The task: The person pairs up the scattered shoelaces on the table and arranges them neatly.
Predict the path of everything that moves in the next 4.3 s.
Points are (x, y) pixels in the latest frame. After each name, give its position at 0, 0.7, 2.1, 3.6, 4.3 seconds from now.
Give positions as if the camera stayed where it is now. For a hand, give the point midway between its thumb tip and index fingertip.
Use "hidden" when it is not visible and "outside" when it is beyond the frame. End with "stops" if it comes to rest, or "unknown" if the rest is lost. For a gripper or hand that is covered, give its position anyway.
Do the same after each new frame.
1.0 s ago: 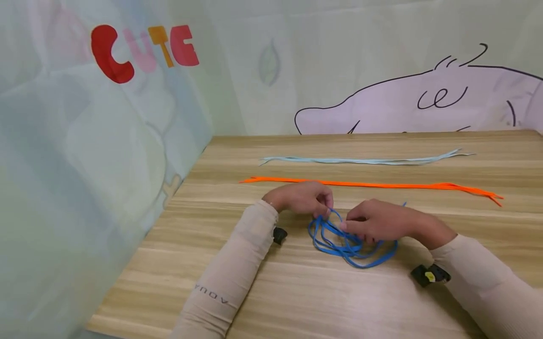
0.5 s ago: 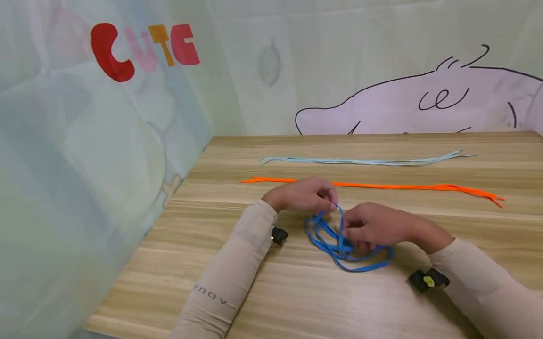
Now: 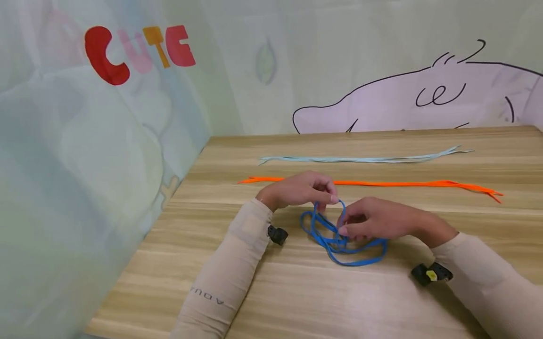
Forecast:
blue shoelace: (326, 222) (323, 216) (328, 177) (336, 163) (350, 153)
left hand: (324, 200) (326, 194) (308, 181) (296, 173) (283, 166)
right hand: (331, 231) (333, 229) (366, 183) (392, 157) (398, 156)

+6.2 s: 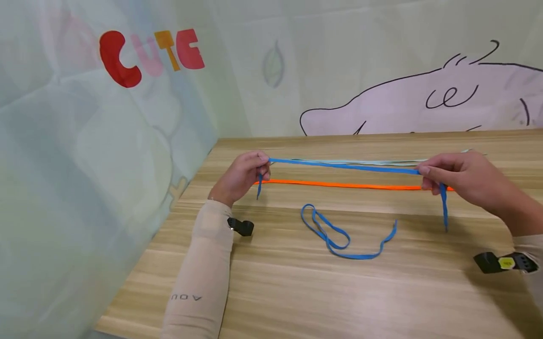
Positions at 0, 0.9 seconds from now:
right hand: (406, 173) (423, 178)

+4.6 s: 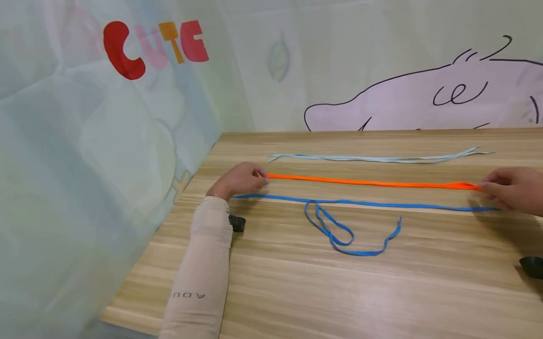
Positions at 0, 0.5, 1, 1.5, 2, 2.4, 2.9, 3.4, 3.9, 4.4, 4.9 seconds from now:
blue shoelace: (339, 239) (339, 239) (339, 239) (339, 239) (339, 239) (338, 239) (339, 234) (329, 214) (317, 191) stops
left hand: (259, 181) (277, 183) (293, 196) (301, 203) (302, 206) (298, 207) (297, 201) (292, 185) (284, 176) stops

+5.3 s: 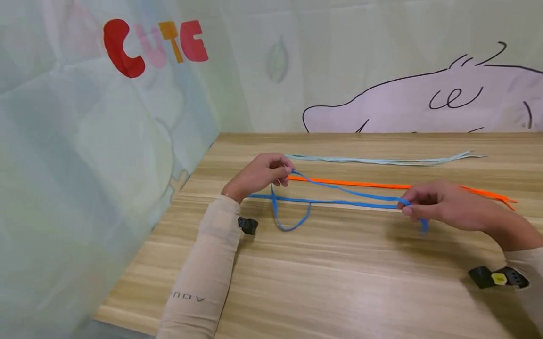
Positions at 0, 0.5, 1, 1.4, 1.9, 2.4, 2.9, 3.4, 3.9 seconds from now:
blue shoelace: (322, 185) (325, 176) (340, 170) (344, 169) (349, 170) (351, 176) (351, 177) (354, 184) hidden
left hand: (282, 171) (279, 168) (273, 163) (267, 160) (262, 159) (258, 164) (250, 167) (246, 174) unknown
right hand: (391, 212) (401, 195) (410, 182) (418, 179) (429, 178) (433, 178) (434, 182) (439, 189) unknown

